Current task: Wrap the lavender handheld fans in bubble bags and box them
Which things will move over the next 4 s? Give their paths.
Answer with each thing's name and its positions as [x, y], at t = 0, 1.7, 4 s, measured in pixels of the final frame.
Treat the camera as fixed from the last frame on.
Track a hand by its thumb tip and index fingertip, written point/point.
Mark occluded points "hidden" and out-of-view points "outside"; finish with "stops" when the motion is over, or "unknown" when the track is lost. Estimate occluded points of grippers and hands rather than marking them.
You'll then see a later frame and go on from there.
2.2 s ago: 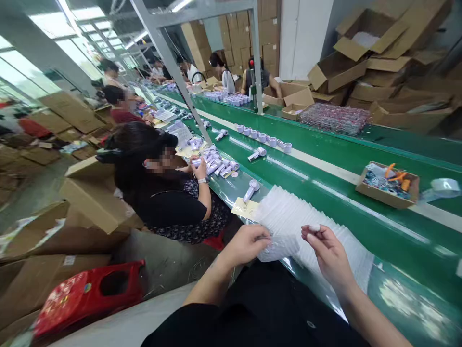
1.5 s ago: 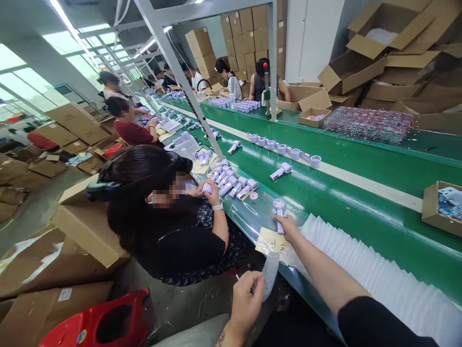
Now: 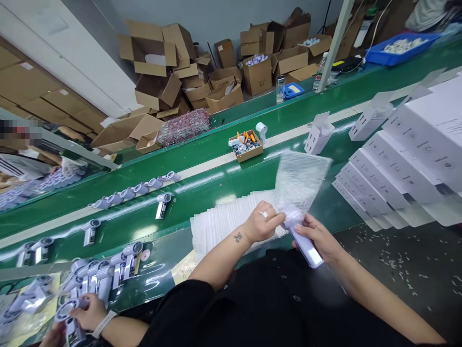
lavender handheld fan: [302, 236] [308, 201] hidden
lavender handheld fan: hidden [197, 233] [187, 233]
clear bubble bag: [300, 184] [292, 198] hidden
left hand: [281, 222]/[288, 219] [277, 183]/[275, 182] [189, 236]/[185, 236]

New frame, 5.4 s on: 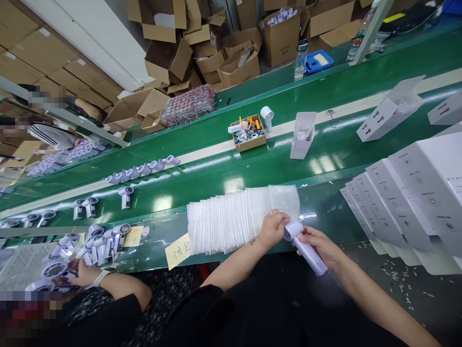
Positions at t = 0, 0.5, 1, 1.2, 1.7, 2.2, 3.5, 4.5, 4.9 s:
lavender handheld fan: [305, 246] [302, 243] [303, 257] [301, 249] [287, 245] [262, 197] [286, 202] hidden hidden
clear bubble bag: [284, 205] [295, 198] [287, 226] [300, 243] [286, 245] [261, 198] [287, 203] hidden hidden
clear bubble bag: hidden hidden hidden hidden hidden hidden hidden [269, 217] [261, 225]
small white product box: hidden hidden hidden hidden hidden [404, 234] [297, 202] [258, 169] [258, 169]
left hand: [285, 218]/[288, 220] [278, 220]/[280, 218] [290, 240]/[293, 237] [290, 239]/[293, 234] [286, 248]/[294, 237] [242, 200]/[243, 194] [298, 229]/[293, 207] [238, 253]/[242, 257] [234, 262]/[237, 259]
right hand: [299, 236]/[295, 230] [298, 235]/[302, 225] [300, 241]/[305, 240] [309, 245]/[315, 246] [318, 249]/[322, 240] [392, 254]/[380, 238] [296, 209]/[296, 194] [269, 220]/[275, 207] unknown

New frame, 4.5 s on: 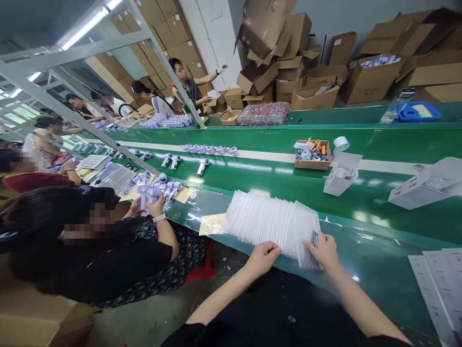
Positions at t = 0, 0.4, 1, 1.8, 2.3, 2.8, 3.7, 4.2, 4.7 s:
clear bubble bag: [308, 238] [302, 239] [289, 242] [279, 243] [282, 240] stops
left hand: [281, 250]/[280, 257] [274, 255]/[275, 256] [274, 261]/[271, 260] [268, 265]/[269, 263] [266, 256]/[270, 253] [264, 255]/[267, 256] [258, 250]/[262, 248] stops

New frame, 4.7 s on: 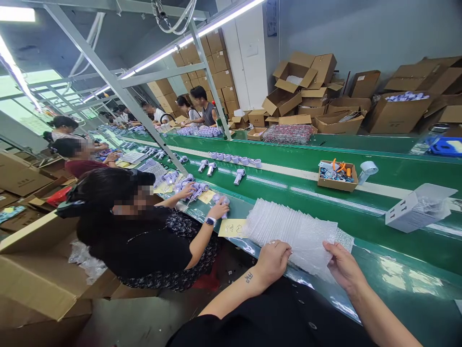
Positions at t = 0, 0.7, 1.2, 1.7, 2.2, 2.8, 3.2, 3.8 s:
lavender handheld fan: hidden [235, 209] [237, 204] [249, 213] [298, 238] [341, 263] [354, 280] [371, 304]
clear bubble bag: [313, 247] [249, 228] [215, 239] [243, 194] [300, 219] [305, 244] [346, 226] [354, 245]
left hand: [288, 252]/[290, 252] [234, 241]/[236, 245] [204, 237]/[207, 240] [242, 206]/[244, 205] [297, 220]/[297, 222] [324, 250]/[326, 249] [342, 247]/[345, 249] [352, 276]/[354, 275]
right hand: [322, 242]/[328, 245] [255, 222]/[260, 224] [229, 213]/[239, 204] [256, 219]/[255, 216] [299, 244]/[298, 237] [340, 259]/[335, 247] [350, 268]/[345, 260] [371, 284]/[377, 286]

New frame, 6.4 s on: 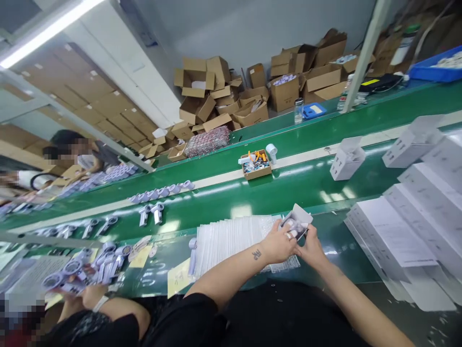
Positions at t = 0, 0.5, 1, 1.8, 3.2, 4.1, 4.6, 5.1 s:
lavender handheld fan: [193, 255] [193, 255] [182, 250] [333, 276] [311, 279] [307, 269] [275, 220] [291, 231]
clear bubble bag: [284, 262] [284, 262] [284, 262] [281, 239] [316, 230] [308, 267] [274, 220] [291, 230]
small white product box: [297, 225] [299, 197] [302, 172] stops
small white product box: hidden hidden hidden hidden hidden [383, 234] [342, 237] [307, 237]
left hand: [300, 249]/[296, 239] [186, 251]/[187, 251] [182, 254]/[182, 262] [289, 270]/[287, 265] [290, 254]/[294, 251] [307, 268]/[304, 256] [261, 206]/[264, 209] [306, 227]/[299, 218]

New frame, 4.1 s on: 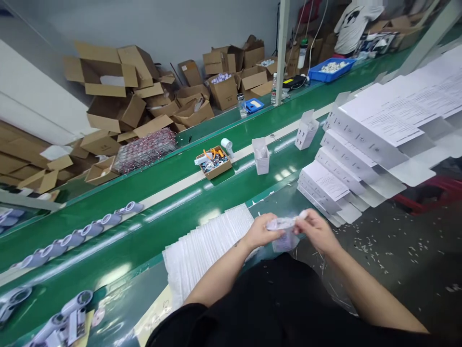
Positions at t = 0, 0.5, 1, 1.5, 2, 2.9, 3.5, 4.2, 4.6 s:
lavender handheld fan: [284, 234] [247, 206] [263, 210] [279, 213] hidden hidden hidden hidden hidden
clear bubble bag: [284, 232] [246, 206] [262, 209] [279, 213] hidden hidden hidden hidden hidden
clear bubble bag: hidden hidden hidden hidden [250, 228] [250, 228] [250, 229] [233, 227] [242, 247]
small white product box: [323, 183] [300, 197] [277, 208] [282, 209] [239, 174] [224, 183] stops
left hand: [283, 233]/[279, 226] [231, 197]/[235, 200] [274, 200]/[267, 195] [291, 233]/[284, 217] [252, 235]/[257, 238] [228, 280]/[234, 280] [219, 291]/[225, 290] [235, 272]/[227, 254] [229, 282]/[229, 285]
right hand: [300, 219]/[303, 220] [304, 213]/[303, 208] [276, 221]/[277, 212] [284, 225]/[287, 213] [246, 179]/[243, 169] [240, 247]/[243, 228] [247, 249]/[252, 242] [231, 248]/[234, 243] [229, 243]/[226, 250]

